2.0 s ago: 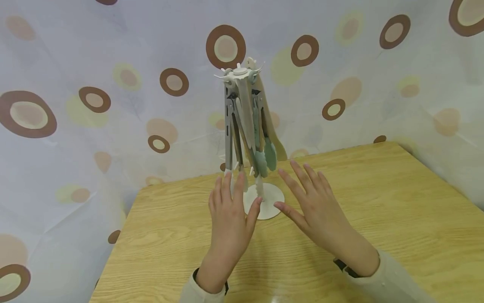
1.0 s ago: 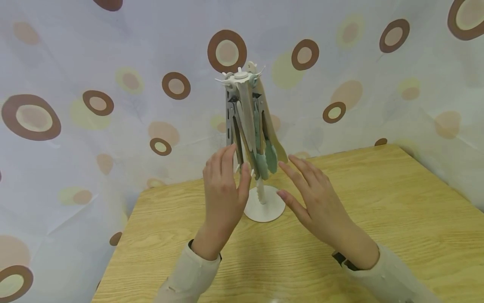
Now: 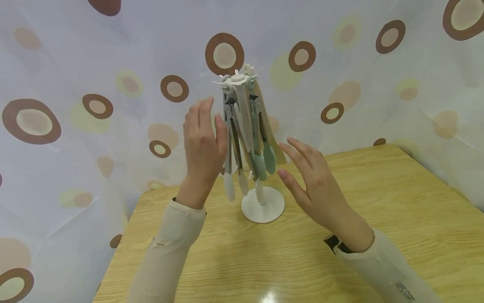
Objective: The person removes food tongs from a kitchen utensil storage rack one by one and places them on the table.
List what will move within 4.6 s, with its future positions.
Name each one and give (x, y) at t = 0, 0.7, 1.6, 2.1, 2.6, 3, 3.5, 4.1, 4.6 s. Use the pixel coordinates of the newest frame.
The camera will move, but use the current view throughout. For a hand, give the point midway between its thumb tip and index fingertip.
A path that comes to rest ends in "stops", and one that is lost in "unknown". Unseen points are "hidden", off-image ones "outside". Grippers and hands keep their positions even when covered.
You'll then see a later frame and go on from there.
left hand: (223, 108) (220, 87) (224, 85) stops
right hand: (284, 158) (286, 153) (279, 144) (280, 122) (276, 107) (265, 98) (260, 100) (258, 108) (258, 121)

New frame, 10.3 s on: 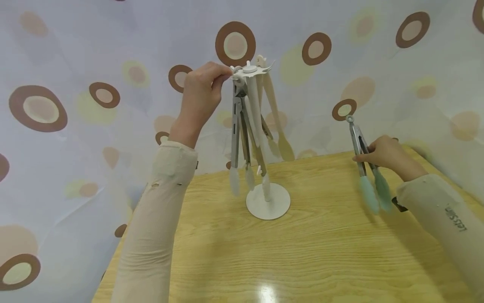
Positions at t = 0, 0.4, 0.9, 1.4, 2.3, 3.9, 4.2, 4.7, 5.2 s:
steel tongs with green tips: (367, 163) (372, 173) (377, 182) (379, 185) (378, 189) (374, 190) (374, 190) hidden hidden
right hand: (360, 162) (366, 169) (371, 175) (372, 179) (366, 180) (356, 157) (335, 141) (313, 127) (290, 110)

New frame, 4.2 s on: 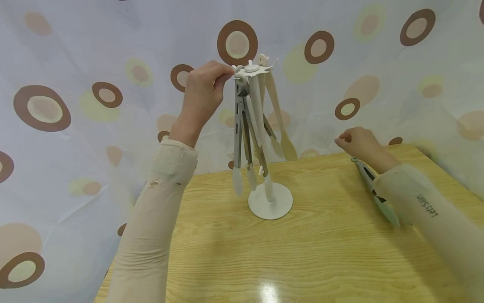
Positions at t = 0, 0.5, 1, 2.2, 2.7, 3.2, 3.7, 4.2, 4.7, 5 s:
right hand: (338, 140) (316, 126) (292, 109) (271, 84) (270, 89) (273, 97) stops

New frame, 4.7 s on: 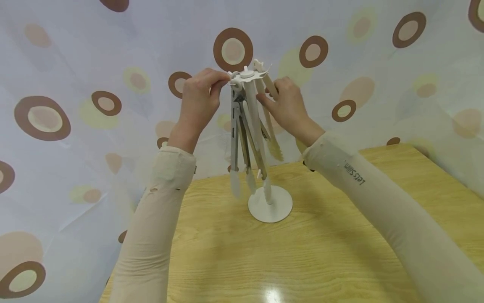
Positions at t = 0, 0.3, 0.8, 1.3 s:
beige plastic tongs: (276, 112) (276, 110) (282, 105) (288, 99)
right hand: (267, 98) (267, 98) (273, 95) (279, 89)

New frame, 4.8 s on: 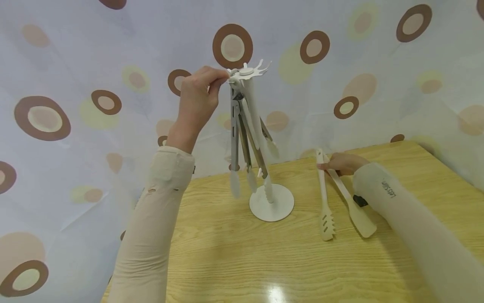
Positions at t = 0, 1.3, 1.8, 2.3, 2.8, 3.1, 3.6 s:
right hand: (322, 170) (322, 175) (322, 175) (325, 175) (311, 145) (302, 123) (278, 91)

